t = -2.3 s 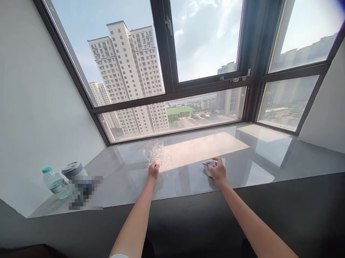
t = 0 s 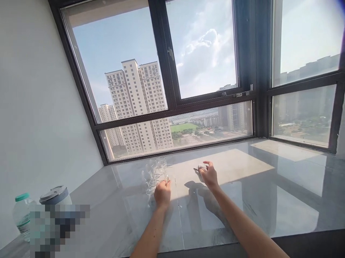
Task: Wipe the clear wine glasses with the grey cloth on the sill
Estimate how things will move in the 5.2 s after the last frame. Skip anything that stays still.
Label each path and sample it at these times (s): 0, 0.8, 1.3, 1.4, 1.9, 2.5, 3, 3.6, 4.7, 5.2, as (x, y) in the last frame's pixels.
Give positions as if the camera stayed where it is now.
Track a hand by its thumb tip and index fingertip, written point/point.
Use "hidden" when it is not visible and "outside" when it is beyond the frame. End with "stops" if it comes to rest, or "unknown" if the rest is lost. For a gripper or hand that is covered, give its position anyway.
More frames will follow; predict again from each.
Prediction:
grey cloth: (201, 170) (201, 169) (202, 171) (203, 173) (200, 173) (202, 171) (191, 173) (199, 169) (196, 169) (184, 177)
clear wine glass: (168, 176) (185, 176) (181, 176) (178, 177) (177, 176) (179, 174) (178, 173) (187, 177) (186, 176) (180, 179)
left hand: (168, 182)/(170, 186) (178, 179)/(183, 179) (177, 184)/(179, 189) (175, 184)/(176, 189) (175, 183)/(177, 187) (176, 183)/(177, 188) (176, 181)/(177, 187) (180, 183)/(183, 188) (185, 181)/(185, 189) (174, 176)/(177, 178)
right hand: (201, 169)/(203, 163) (202, 170)/(202, 163) (204, 174)/(204, 165) (204, 175)/(204, 166) (201, 174)/(201, 166) (203, 174)/(203, 166) (192, 175)/(190, 167) (198, 169)/(199, 162) (197, 167)/(198, 162) (183, 179)/(184, 170)

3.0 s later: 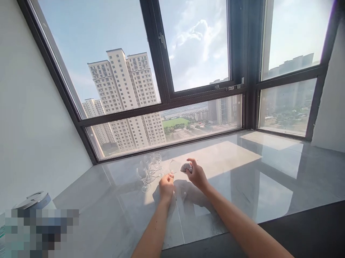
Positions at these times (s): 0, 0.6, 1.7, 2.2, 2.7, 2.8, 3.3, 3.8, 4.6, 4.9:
grey cloth: (187, 168) (194, 163) (192, 164) (180, 172) (180, 177) (180, 179) (208, 157) (208, 155) (192, 167) (192, 169)
clear wine glass: (174, 168) (184, 172) (183, 171) (176, 174) (177, 175) (177, 175) (180, 166) (195, 154) stops
left hand: (172, 177)/(173, 183) (176, 179)/(179, 183) (181, 176)/(182, 184) (169, 172)/(173, 174) unknown
right hand: (188, 170)/(186, 162) (194, 163)/(195, 156) (193, 161)/(194, 156) (179, 174)/(179, 165) (180, 179)/(179, 168) (179, 179)/(179, 168) (208, 153)/(217, 151) (208, 154)/(216, 150) (193, 168)/(193, 160) (194, 173)/(192, 164)

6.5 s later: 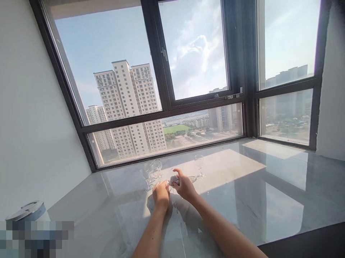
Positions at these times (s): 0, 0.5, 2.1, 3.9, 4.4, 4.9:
grey cloth: (175, 181) (183, 172) (182, 179) (187, 164) stops
clear wine glass: (172, 182) (175, 180) (178, 180) hidden hidden (202, 168)
left hand: (167, 184)/(169, 187) (166, 184)/(171, 185) (175, 180)/(176, 185) unknown
right hand: (176, 182)/(173, 171) (186, 171)/(186, 162) (181, 177)/(182, 167) (187, 169)/(192, 158) stops

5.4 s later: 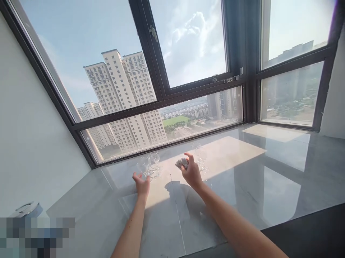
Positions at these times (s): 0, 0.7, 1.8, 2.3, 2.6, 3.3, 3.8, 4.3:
grey cloth: (182, 163) (178, 167) (178, 169) (180, 169) (179, 168) (178, 170) (173, 178) (181, 164)
clear wine glass: (142, 168) (165, 170) (171, 175) (173, 175) (173, 176) (170, 167) (168, 168) (167, 169)
left hand: (147, 175)/(137, 171) (163, 177)/(162, 169) (163, 183)/(167, 184) (167, 181)/(168, 184) (167, 182)/(168, 184) (173, 175)/(174, 176) unknown
right hand: (184, 165)/(184, 155) (179, 170)/(178, 159) (179, 171)/(178, 161) (178, 169)/(179, 159) (178, 169)/(178, 159) (178, 169)/(179, 161) (171, 181)/(170, 169) (180, 164)/(183, 155)

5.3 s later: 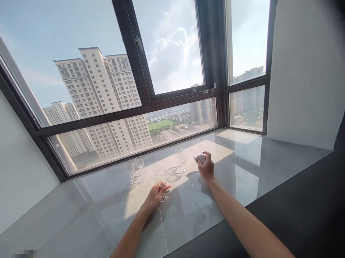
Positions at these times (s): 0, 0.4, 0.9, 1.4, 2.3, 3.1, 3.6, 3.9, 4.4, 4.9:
grey cloth: (200, 158) (201, 158) (201, 157) (201, 158) (201, 157) (201, 158) (202, 159) (201, 160) (201, 160) (158, 176)
clear wine glass: (161, 178) (184, 171) (187, 166) (186, 165) (184, 161) (185, 161) stops
clear wine glass: (137, 170) (137, 170) (137, 170) (137, 170) (137, 170) (137, 170) (137, 170) (137, 172) (138, 169) (157, 177)
left hand: (168, 186)/(167, 189) (188, 182)/(189, 177) (195, 177)/(191, 168) (196, 175)/(190, 167) (192, 166)/(187, 162) (193, 167)/(186, 163) (141, 177)/(140, 173) (140, 176)/(133, 172) (142, 178)/(140, 174) (156, 179)/(159, 180)
right hand: (201, 159)/(203, 153) (202, 159)/(204, 153) (202, 159)/(204, 153) (201, 159)/(203, 153) (202, 159)/(203, 153) (202, 159)/(203, 153) (201, 160)/(203, 154) (200, 160)/(203, 154) (200, 160)/(202, 155) (166, 179)/(159, 174)

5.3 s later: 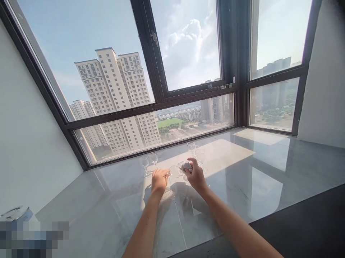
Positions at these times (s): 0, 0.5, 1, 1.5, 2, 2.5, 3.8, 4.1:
grey cloth: (186, 167) (184, 167) (184, 173) (190, 167) (183, 168) (180, 176) (217, 160) (218, 160)
clear wine glass: (174, 172) (175, 176) (179, 173) (179, 172) (179, 170) (176, 172) (175, 166) (179, 158)
left hand: (167, 174)/(172, 174) (164, 177)/(169, 178) (168, 179)/(172, 179) (177, 179)/(178, 179) (170, 167)/(174, 171) (168, 167)/(169, 169) (184, 176)/(182, 173) (184, 167)/(184, 167)
right hand: (188, 169)/(187, 161) (186, 170)/(186, 162) (184, 177)/(182, 167) (187, 165)/(191, 159) (182, 173)/(182, 164) (178, 174)/(181, 165) (218, 160)/(221, 152) (219, 160)/(221, 152)

